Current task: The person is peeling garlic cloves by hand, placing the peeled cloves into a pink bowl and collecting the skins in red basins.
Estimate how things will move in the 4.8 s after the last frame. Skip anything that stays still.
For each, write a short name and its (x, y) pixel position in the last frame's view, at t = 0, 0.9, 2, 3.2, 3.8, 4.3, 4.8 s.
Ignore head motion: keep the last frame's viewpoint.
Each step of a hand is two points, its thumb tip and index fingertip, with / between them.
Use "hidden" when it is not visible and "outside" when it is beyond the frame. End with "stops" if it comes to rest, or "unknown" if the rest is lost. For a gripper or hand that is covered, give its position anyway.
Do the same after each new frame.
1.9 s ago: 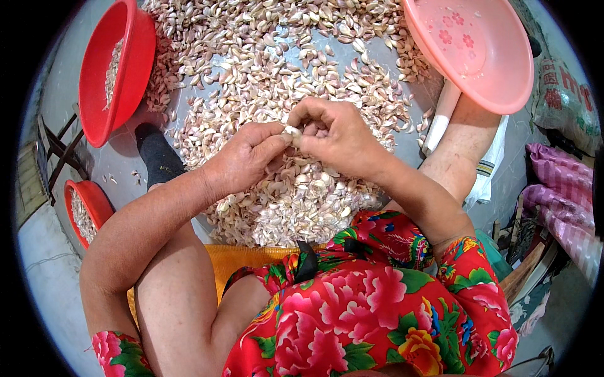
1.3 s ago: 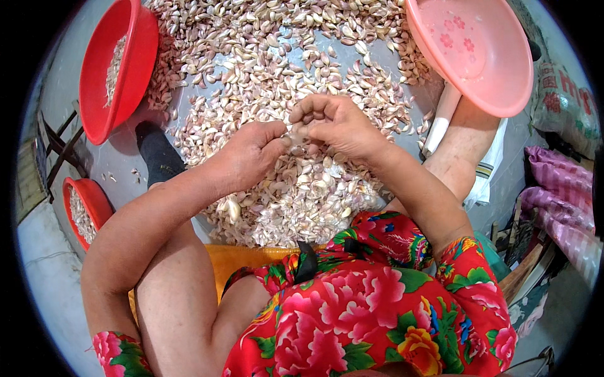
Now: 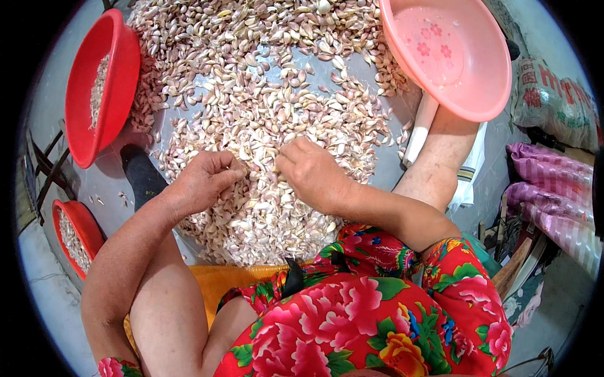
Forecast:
left hand: (244, 171)/(235, 185) (230, 159)/(222, 181) (217, 187)/(209, 201) (195, 179)/(190, 194) (189, 167)/(183, 182) (202, 160)/(203, 163) (224, 192)/(222, 186)
right hand: (294, 176)/(287, 166) (354, 97)/(351, 91) (316, 113)/(315, 108) (291, 139)/(286, 134) (250, 140)/(246, 136) (224, 148)/(223, 143) (227, 182)/(232, 183)

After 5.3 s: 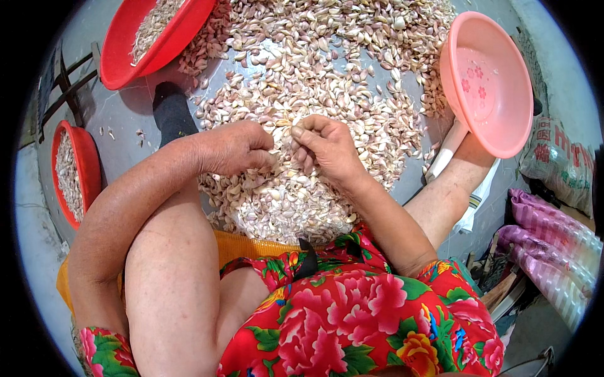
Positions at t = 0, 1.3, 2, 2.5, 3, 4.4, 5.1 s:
left hand: (271, 162)/(260, 158) (240, 95)/(237, 106) (238, 94)/(223, 117) (240, 89)/(240, 113) (239, 92)/(221, 113) (237, 101)/(226, 121) (247, 116)/(241, 122)
right hand: (293, 134)/(291, 139) (275, 127)/(274, 96) (304, 41)/(300, 40) (244, 114)/(244, 108) (280, 63)/(280, 59) (269, 81)/(263, 77) (247, 142)/(249, 98)

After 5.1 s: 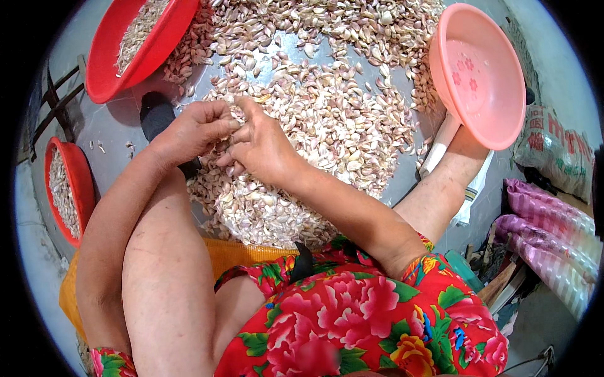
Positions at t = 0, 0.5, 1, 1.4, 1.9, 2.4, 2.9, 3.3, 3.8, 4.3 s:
small bunch of garlic scraps: hidden hidden hidden hidden hidden (140, 101) (103, 79) hidden hidden hidden
left hand: (235, 122)/(230, 128) (228, 119)/(222, 127) (227, 119)/(222, 127) (224, 116)/(219, 126) (221, 106)/(210, 126) (134, 56)/(139, 91) (89, 51)/(107, 57) (114, 37)/(120, 33) (182, 89)/(187, 95) (189, 103)/(192, 110)
right hand: (236, 149)/(237, 103) (295, 101)/(289, 94) (306, 98)/(302, 94) (295, 106)/(289, 100) (291, 117)/(295, 111) (294, 117)/(295, 111) (295, 116)/(296, 111) (257, 104)/(259, 98) (262, 113)/(262, 106) (320, 133)/(318, 121)

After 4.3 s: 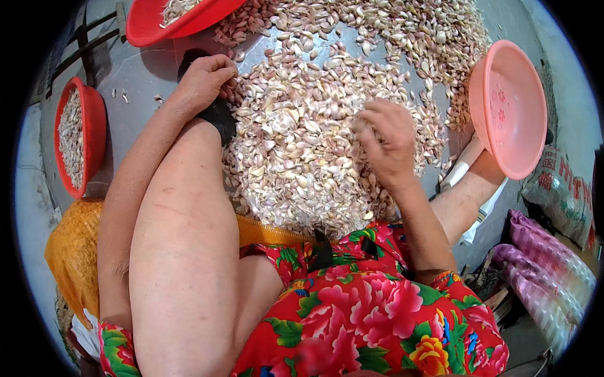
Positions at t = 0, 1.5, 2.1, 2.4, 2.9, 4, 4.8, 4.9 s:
pink plastic bowl with flower print: (507, 109) (504, 116) (507, 121) (512, 132) (504, 129) (506, 130) stops
left hand: (234, 69)/(235, 77) (231, 75)/(228, 83) (227, 76)/(224, 83) (224, 76)/(222, 84) (223, 76)/(221, 83) (415, 86)/(422, 83) (418, 98)/(423, 92) (418, 97)/(420, 92)
right hand: (366, 127)/(367, 115) (484, 166)/(490, 157) (487, 177)/(502, 171) (488, 188)/(500, 182) (484, 188)/(497, 183) (495, 159)/(486, 146) (456, 141)/(451, 134) (449, 136)/(445, 130)

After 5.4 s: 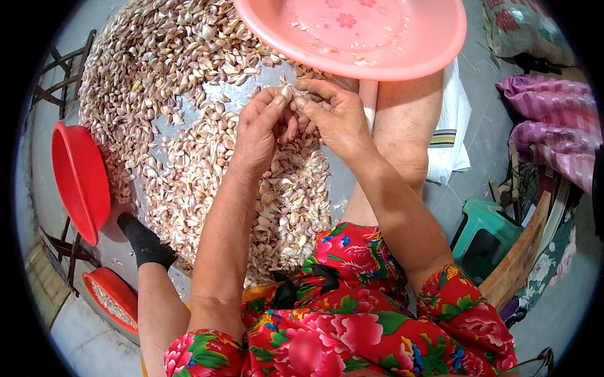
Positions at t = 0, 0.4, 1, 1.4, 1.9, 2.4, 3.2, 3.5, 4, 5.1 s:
pink plastic bowl with flower print: (351, 24) (351, 24) (351, 24) (351, 24) (351, 24) (351, 24) (351, 24) (351, 24) (358, 23) (311, 85)
garlic clove: (287, 93) (289, 98) (295, 110) (290, 112) hidden hidden hidden hidden hidden hidden
left hand: (281, 92)/(293, 96) (287, 106)/(297, 102) (293, 120)/(294, 109) (287, 114)/(294, 112) (232, 113)/(237, 117) (237, 125)/(240, 129) (225, 121)/(231, 128) (198, 117)/(206, 123) (139, 153)/(145, 150) (191, 262)/(191, 269)
right hand: (298, 102)/(293, 89) (297, 105)/(293, 99) (298, 112)/(296, 98) (296, 112)/(289, 109) (304, 113)/(300, 112) (280, 163)/(279, 154) (255, 189)/(262, 179) (341, 87)/(326, 78) (369, 60)/(371, 48) (384, 139)/(419, 99)

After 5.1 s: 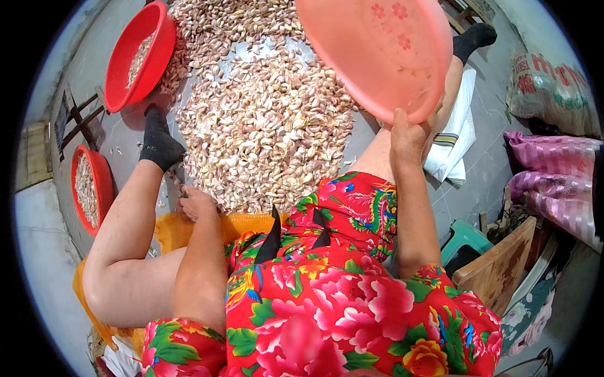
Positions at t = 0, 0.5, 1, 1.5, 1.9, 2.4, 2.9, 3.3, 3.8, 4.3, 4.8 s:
pink plastic bowl with flower print: (376, 49) (306, 59) (292, 49) (314, 44) (315, 38) stops
handful of garlic cloves: hidden (246, 135) (269, 81) (302, 54) (302, 54) (302, 54) (302, 54) hidden hidden hidden hidden
handful of garlic cloves: hidden hidden hidden hidden hidden (232, 117) (271, 38) hidden hidden hidden hidden
handful of garlic cloves: hidden hidden hidden hidden hidden hidden hidden hidden (234, 100) (224, 75) hidden
left hand: (190, 177)/(183, 187) (214, 144)/(204, 141) (253, 78)/(235, 82) (178, 81)/(182, 77) (194, 103)/(191, 98) (208, 115)/(221, 105) (230, 26)/(253, 20) (182, 83)/(183, 79) (216, 99)/(225, 93) (198, 66)/(223, 54) (188, 118)/(185, 115)
right hand: (407, 112)/(438, 93) (345, 126)/(358, 106) (331, 107)/(335, 92) (367, 81)/(362, 80) (308, 120)/(330, 110) (232, 112)/(240, 100) (284, 23)/(279, 19) (249, 116)/(260, 95) (227, 100)/(245, 82) (224, 72)/(236, 52) (290, 122)/(309, 102)

